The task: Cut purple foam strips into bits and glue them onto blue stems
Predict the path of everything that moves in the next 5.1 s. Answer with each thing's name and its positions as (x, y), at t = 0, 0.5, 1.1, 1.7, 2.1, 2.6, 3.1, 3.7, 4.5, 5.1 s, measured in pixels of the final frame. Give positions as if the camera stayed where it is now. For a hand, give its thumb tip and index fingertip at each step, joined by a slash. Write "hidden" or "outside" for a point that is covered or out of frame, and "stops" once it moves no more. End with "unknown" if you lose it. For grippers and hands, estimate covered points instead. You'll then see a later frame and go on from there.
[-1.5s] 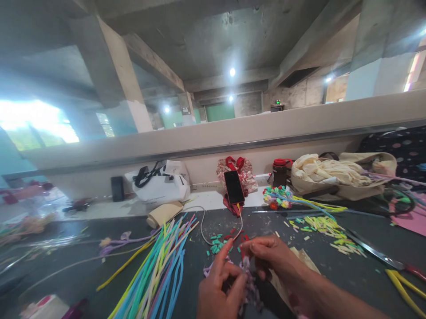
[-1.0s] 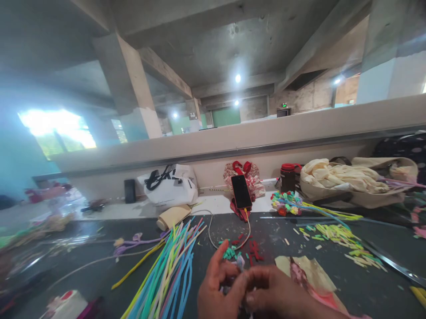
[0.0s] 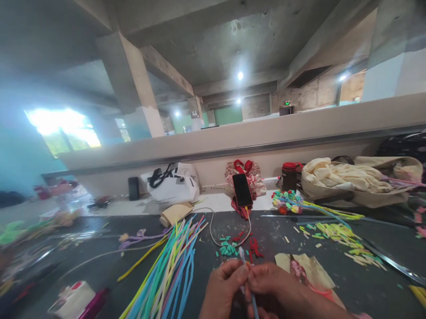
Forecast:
blue stem with purple tip: (250, 288) (244, 293) (232, 297) (222, 300) (231, 299) (233, 278) (226, 297) (229, 283) (232, 278) (229, 286)
left hand: (247, 267)/(251, 271) (247, 269)/(241, 275) (235, 259)/(238, 261) (226, 254)/(228, 258) (246, 265)/(242, 272) (256, 278)/(253, 278) (242, 266)/(237, 276) (249, 270)/(244, 277) (253, 274)/(251, 267) (249, 270)/(247, 275)
right hand: (247, 286)/(245, 301) (250, 269)/(252, 273) (261, 257)/(261, 262) (271, 261)/(268, 265) (265, 281)/(260, 284) (259, 284)/(260, 289) (265, 276)/(262, 285) (260, 274)/(262, 283) (255, 270)/(256, 275) (263, 259)/(262, 267)

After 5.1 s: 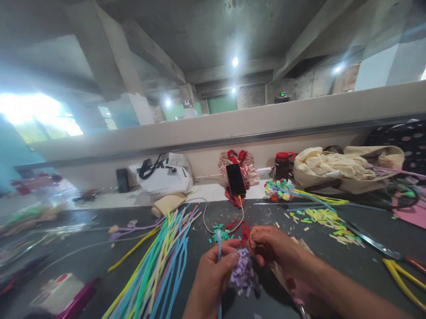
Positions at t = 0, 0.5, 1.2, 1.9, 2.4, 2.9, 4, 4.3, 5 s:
blue stem with purple tip: (220, 270) (221, 275) (220, 274) (217, 279) (213, 256) (206, 251) (212, 283) (214, 284) (219, 296)
left hand: (240, 254)/(237, 259) (241, 255)/(239, 261) (240, 253)/(238, 258) (233, 244)/(231, 253) (230, 245)/(230, 249) (223, 244)/(222, 244) (225, 241)/(231, 249) (229, 244)/(232, 251) (227, 240)/(228, 254)
right hand: (253, 244)/(252, 251) (257, 228)/(257, 230) (257, 232)/(258, 237) (284, 190)/(285, 200) (274, 225)/(276, 230) (271, 206)/(263, 224) (307, 244)/(310, 250) (320, 257)/(309, 245) (230, 241)/(223, 242)

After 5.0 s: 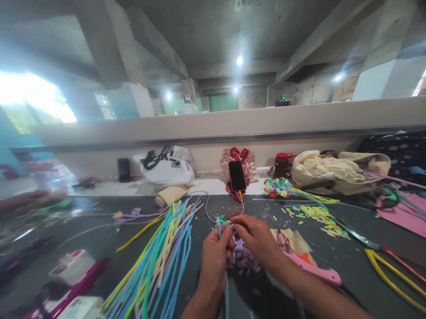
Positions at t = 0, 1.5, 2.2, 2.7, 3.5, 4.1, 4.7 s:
blue stem with purple tip: (225, 270) (226, 266) (212, 266) (223, 266) stops
left hand: (233, 225)/(232, 237) (227, 224)/(234, 227) (211, 218)/(215, 220) (241, 234)/(238, 245) (244, 237)/(240, 244) (245, 239)/(241, 248) (238, 233)/(240, 237)
right hand: (234, 226)/(228, 227) (243, 222)/(244, 227) (246, 232)/(249, 235) (243, 233)/(244, 240) (246, 238)/(246, 241) (245, 239)/(246, 244) (246, 233)/(249, 241)

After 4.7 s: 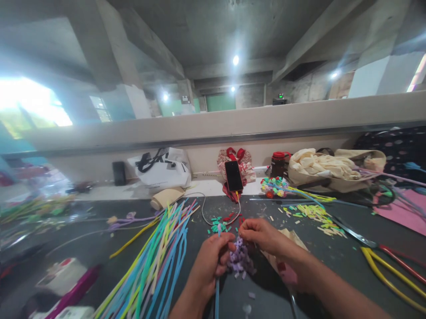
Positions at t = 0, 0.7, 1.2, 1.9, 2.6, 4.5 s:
blue stem with purple tip: (218, 272) (236, 270) (238, 272) (238, 269) (236, 267) (261, 255)
pink hot glue gun: (289, 271) (289, 271) (289, 271) (289, 271) (288, 262) (361, 226)
left hand: (233, 236)/(235, 240) (244, 245)/(245, 258) (244, 249)/(239, 249) (245, 246)/(239, 248) (240, 241)/(237, 245) (272, 234)/(272, 238)
right hand: (241, 235)/(244, 243) (268, 272)/(265, 278) (273, 246)/(275, 254) (301, 254)/(308, 260) (304, 270)/(290, 252) (325, 240)/(311, 242)

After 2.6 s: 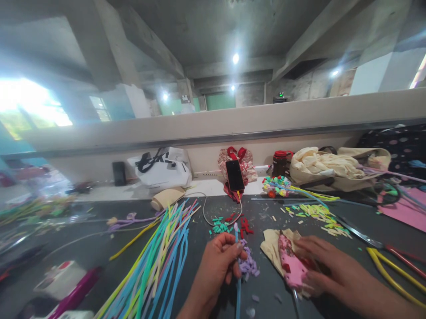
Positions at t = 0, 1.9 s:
blue stem with purple tip: (239, 270) (264, 257)
pink hot glue gun: (296, 267) (380, 231)
left hand: (243, 242)/(239, 247) (275, 236)/(275, 239)
right hand: (309, 272)/(294, 254) (331, 242)/(316, 243)

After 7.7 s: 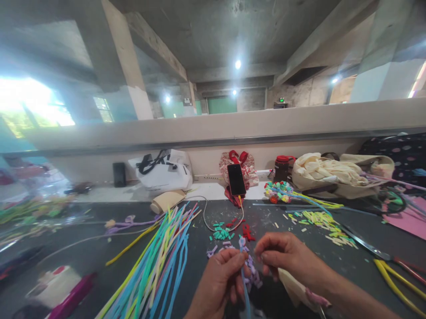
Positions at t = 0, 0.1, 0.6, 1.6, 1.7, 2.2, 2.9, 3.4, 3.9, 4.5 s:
blue stem with purple tip: (244, 279) (244, 277) (251, 278) (247, 283) (248, 283) (248, 284) (249, 278) (251, 283) (249, 284) (248, 287)
left hand: (247, 251)/(248, 269) (248, 253)/(250, 269) (254, 258)/(254, 265) (251, 261)/(254, 276) (252, 261)/(255, 281) (254, 259)/(257, 283) (250, 252)/(254, 269) (250, 259)/(256, 279) (250, 256)/(254, 279) (252, 257)/(254, 282)
right hand: (260, 258)/(257, 257) (261, 256)/(260, 257) (254, 255)/(259, 261) (258, 263)/(251, 260) (258, 266)/(253, 268) (258, 262)/(259, 270) (255, 256)/(258, 260) (254, 264)/(256, 266) (255, 264)/(255, 270) (259, 267)/(251, 268)

